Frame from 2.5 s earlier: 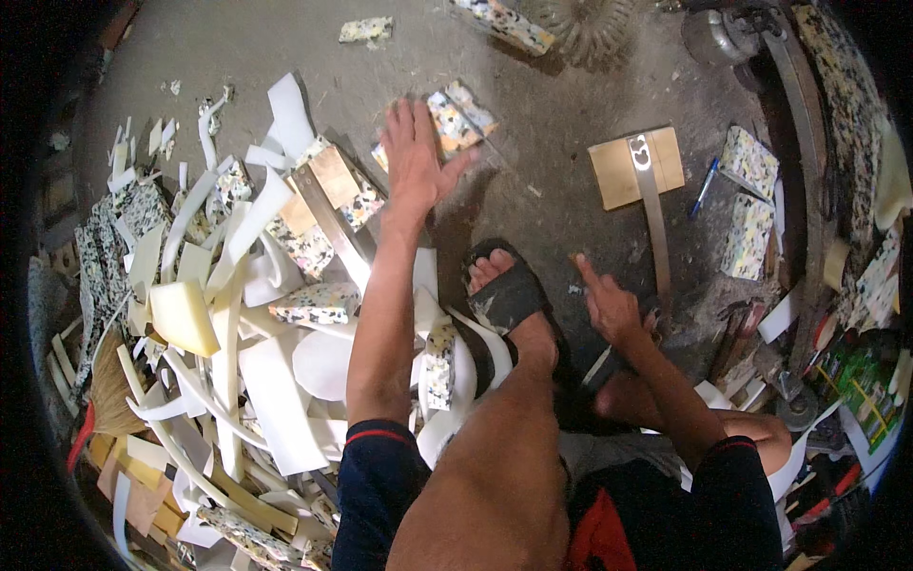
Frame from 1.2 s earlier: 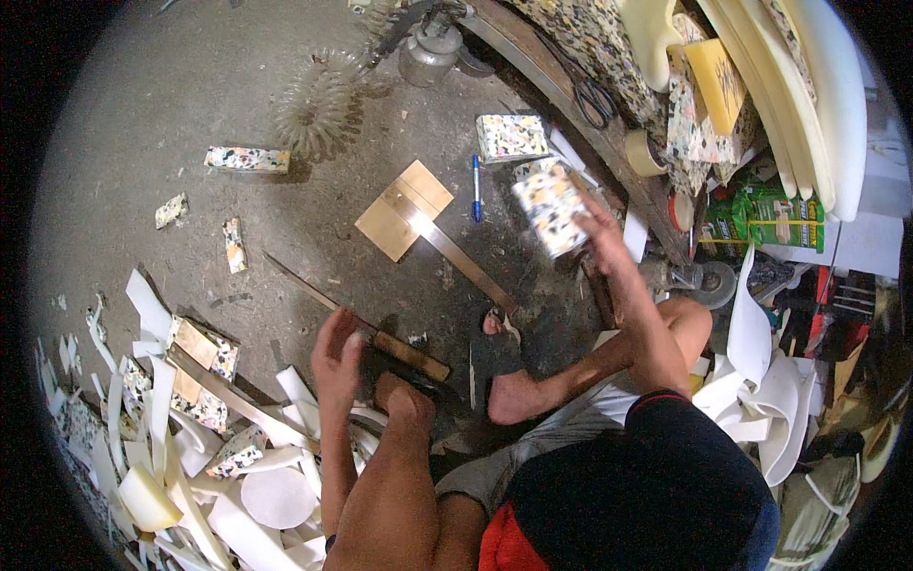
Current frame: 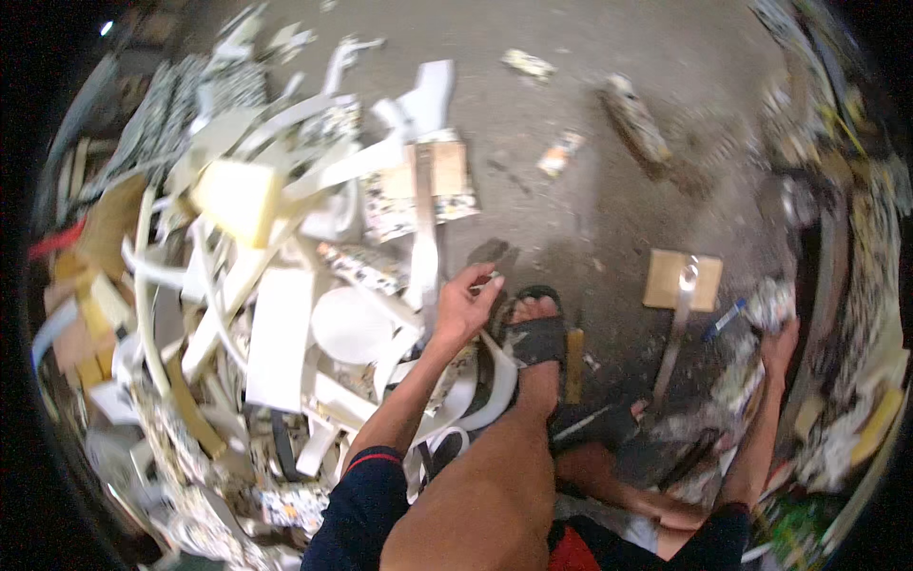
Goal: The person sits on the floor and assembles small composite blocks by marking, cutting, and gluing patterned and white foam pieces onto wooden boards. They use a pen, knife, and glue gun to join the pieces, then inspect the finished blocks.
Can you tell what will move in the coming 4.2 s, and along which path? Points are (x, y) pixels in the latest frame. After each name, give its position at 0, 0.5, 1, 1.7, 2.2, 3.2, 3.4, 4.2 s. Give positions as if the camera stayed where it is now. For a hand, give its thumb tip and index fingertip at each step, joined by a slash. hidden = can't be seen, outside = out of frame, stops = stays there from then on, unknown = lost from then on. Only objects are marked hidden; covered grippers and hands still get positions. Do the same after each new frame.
long wooden-handled knife: (575, 314) (575, 314) (575, 314) (575, 314) (575, 314) (743, 300) (732, 307) (732, 307)
large wooden template with metal handle: (682, 281) (682, 281) (682, 281) (682, 281) (683, 280) (677, 281) (679, 281) (639, 227)
small wooden template with metal handle: (424, 168) (422, 169) (526, 166) (749, 247) stops
large speckled foam slab: (419, 197) (419, 197) (419, 197) (437, 179) (484, 161) (582, 232) (598, 210) (632, 193)
left hand: (495, 280)/(491, 269) (440, 233)/(414, 230) (548, 242)/(530, 238) (397, 187)/(393, 203) (446, 195)/(439, 182) (539, 246)/(532, 237) (561, 218)/(543, 208) (570, 207)/(572, 189)
right hand: (772, 330)/(789, 311) (769, 339)/(781, 329) (573, 339)/(581, 321) (727, 346)/(745, 341) (652, 356)/(676, 344) (685, 349)/(710, 341) (661, 346)/(682, 337) (622, 307)/(650, 282)

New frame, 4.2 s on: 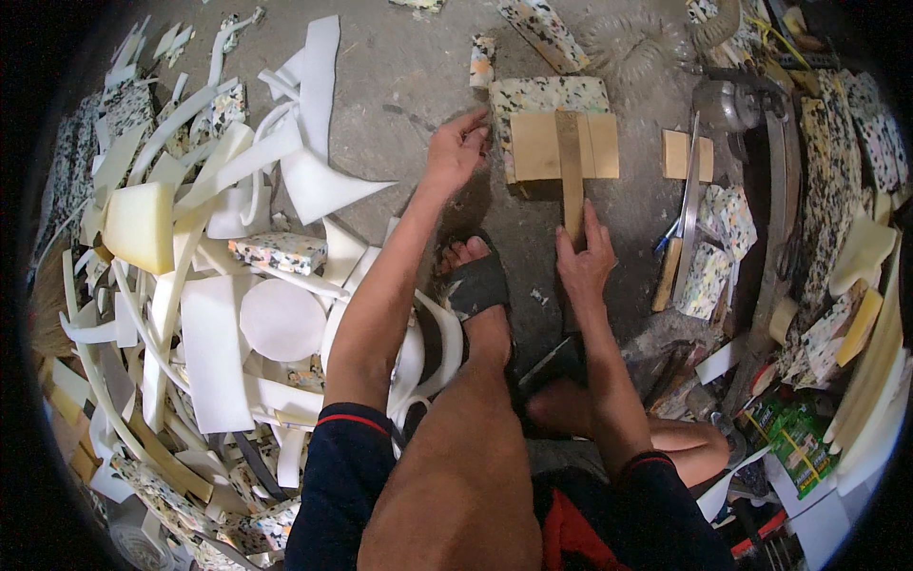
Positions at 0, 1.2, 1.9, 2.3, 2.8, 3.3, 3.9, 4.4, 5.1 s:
large wooden template with metal handle: (565, 146) (542, 141) (549, 145) (553, 146) (548, 143) (539, 135) (552, 137) (548, 138) (553, 144)
blue and white pen: (666, 237) (666, 237) (666, 237) (666, 237) (666, 237) (666, 237) (666, 237) (674, 228) (636, 202)
left hand: (484, 136)/(484, 117) (497, 181)/(499, 154) (495, 182)/(489, 151) (509, 152)/(505, 140) (497, 144)/(497, 140) (493, 141)/(488, 129) (544, 156)/(551, 134) (553, 168)/(552, 145) (560, 181)/(562, 148)
right hand: (561, 232)/(587, 202) (549, 231)/(575, 197) (550, 231)/(576, 198) (557, 232)/(580, 199) (554, 231)/(578, 196) (547, 226)/(574, 191) (542, 227)/(566, 195) (646, 233)/(653, 232) (614, 217)/(615, 216)

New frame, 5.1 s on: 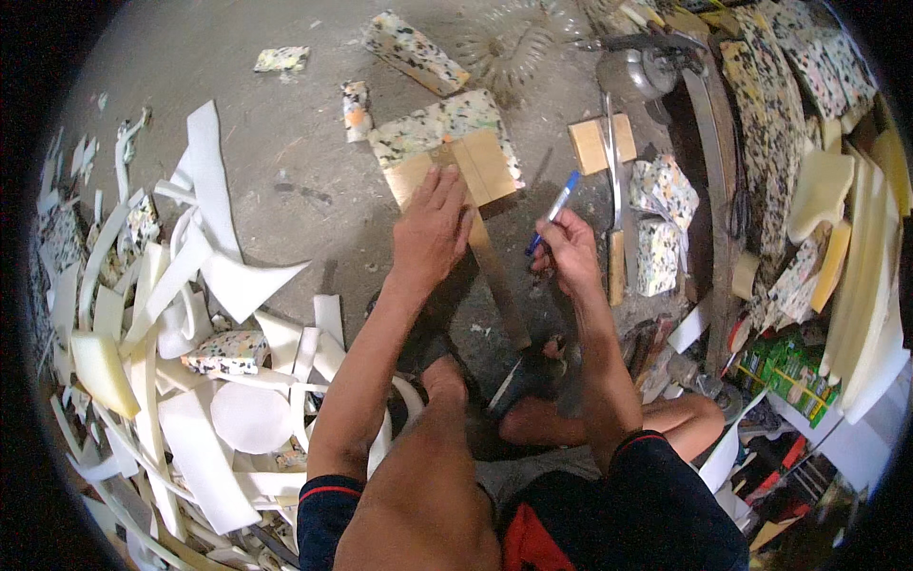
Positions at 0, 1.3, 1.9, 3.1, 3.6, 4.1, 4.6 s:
blue and white pen: (553, 211) (592, 114) (426, 133) (537, 137) (534, 178) (541, 169) (513, 94)
blue pen cap: hidden (493, 196) (492, 189) (469, 197) (458, 198) (461, 198) (478, 197)
left hand: (467, 212)/(460, 178) (493, 202)/(476, 180) (493, 205)/(474, 183) (470, 206)/(457, 190) (461, 203)/(451, 184) (463, 203)/(453, 186) (476, 206)/(462, 191)
right hand: (536, 230)/(537, 228) (556, 95)/(549, 110) (427, 125)/(430, 128) (535, 141)/(532, 131) (527, 183)/(526, 167) (535, 169)/(537, 170) (504, 93)/(513, 96)

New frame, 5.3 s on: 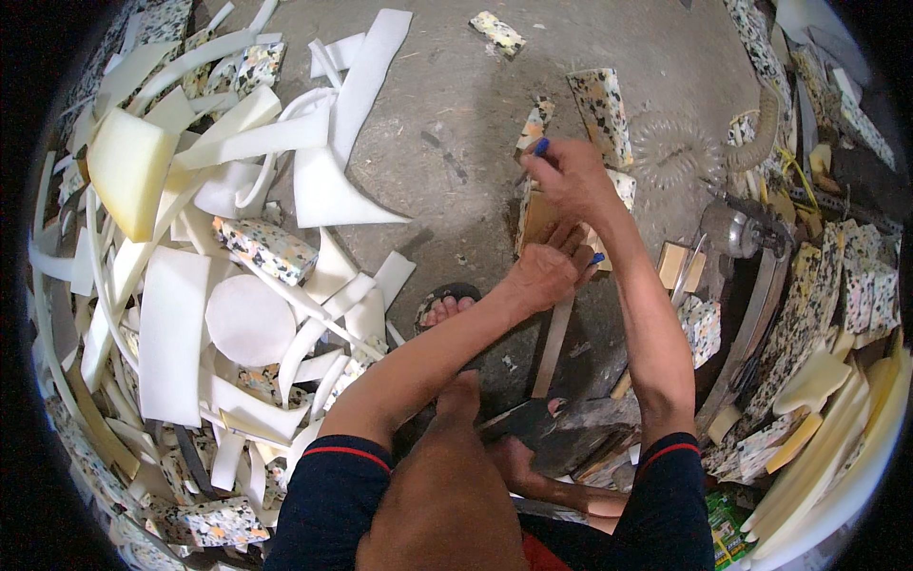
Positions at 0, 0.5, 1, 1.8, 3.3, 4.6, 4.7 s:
long wooden-handled knife: (676, 293) (676, 293) (676, 293) (676, 293) (676, 293) (662, 332) (663, 334)
large wooden template with metal handle: (559, 231) (571, 230) (572, 227) (580, 228) (647, 264) (640, 277) (640, 277)
large speckled foam slab: (585, 207) (585, 207) (585, 207) (585, 207) (560, 204) (588, 166) (568, 150)
blue and white pen: (532, 160) (582, 180) (665, 220) (659, 323) (626, 319) hidden hidden
blue pen cap: (596, 258) (596, 258) (581, 256) (574, 248) hidden hidden hidden
left hand: (590, 268)/(578, 254) (588, 267)/(585, 241) (576, 263)/(576, 238) (573, 257)/(575, 233) (541, 208)/(506, 197) (592, 142)/(594, 103) (558, 108)/(556, 73)
right hand: (532, 161)/(541, 167) (582, 177)/(575, 179) (659, 220)/(655, 212) (642, 321)/(638, 307) (604, 312)/(623, 314) (628, 360)/(648, 357) (629, 363)/(649, 360)

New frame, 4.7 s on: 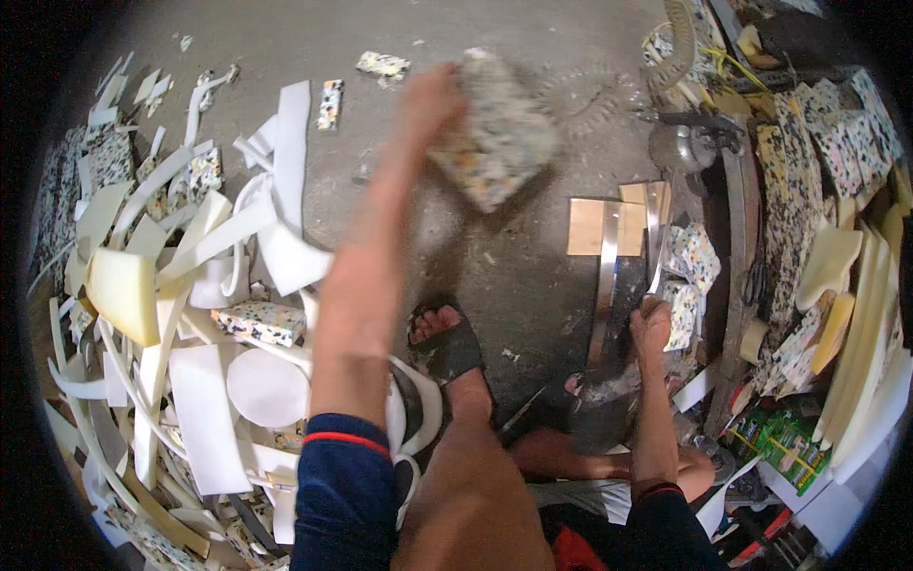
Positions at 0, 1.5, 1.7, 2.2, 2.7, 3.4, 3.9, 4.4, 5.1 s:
long wooden-handled knife: (656, 271) (497, 198) (499, 200) (497, 204) (497, 198) (493, 183) stops
large speckled foam slab: (492, 136) (464, 157) stops
left hand: (459, 103)/(447, 73) (462, 143)/(453, 114) stops
right hand: (637, 311)/(656, 302) (512, 277)/(518, 229) (510, 277)/(515, 229) (511, 277)/(514, 229) (509, 270)/(512, 221) (494, 252)/(498, 201) (498, 252)/(497, 202) (505, 263)/(504, 214) (501, 260)/(502, 211)

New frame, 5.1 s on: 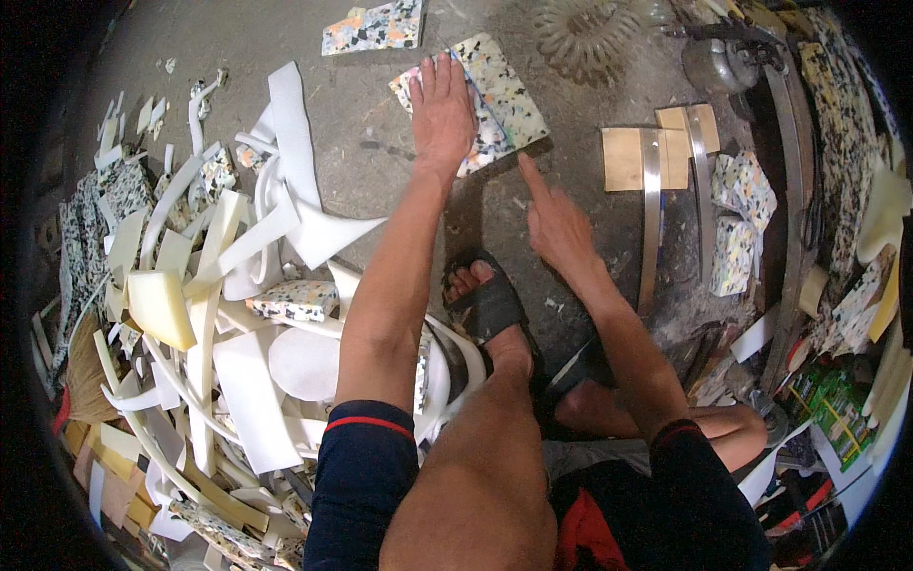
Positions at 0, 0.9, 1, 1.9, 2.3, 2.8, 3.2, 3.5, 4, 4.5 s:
long wooden-handled knife: (504, 131) (504, 138) (515, 162) (536, 205) (533, 201) (516, 145) (530, 181) (554, 211) (562, 212) (492, 187)
large speckled foam slab: (472, 106) (473, 106) (473, 106) (471, 108) (471, 108) (472, 108) (473, 109) (451, 135) (403, 151) (401, 155)
left hand: (469, 88)/(454, 60) (467, 88)/(450, 60) (466, 88)/(450, 60) (465, 85)/(449, 59) (465, 86)/(450, 58) (450, 89)/(416, 61) (441, 87)/(409, 59) (416, 108)/(391, 98) (367, 174)/(341, 186) (429, 132)/(417, 108)
right hand: (533, 209)/(526, 156) (534, 220)/(527, 169) (544, 241)/(537, 192) (561, 279)/(559, 233) (559, 282)/(557, 236) (544, 230)/(543, 181) (556, 257)/(553, 210) (577, 287)/(575, 244) (583, 279)/(583, 233) (517, 252)/(510, 207)

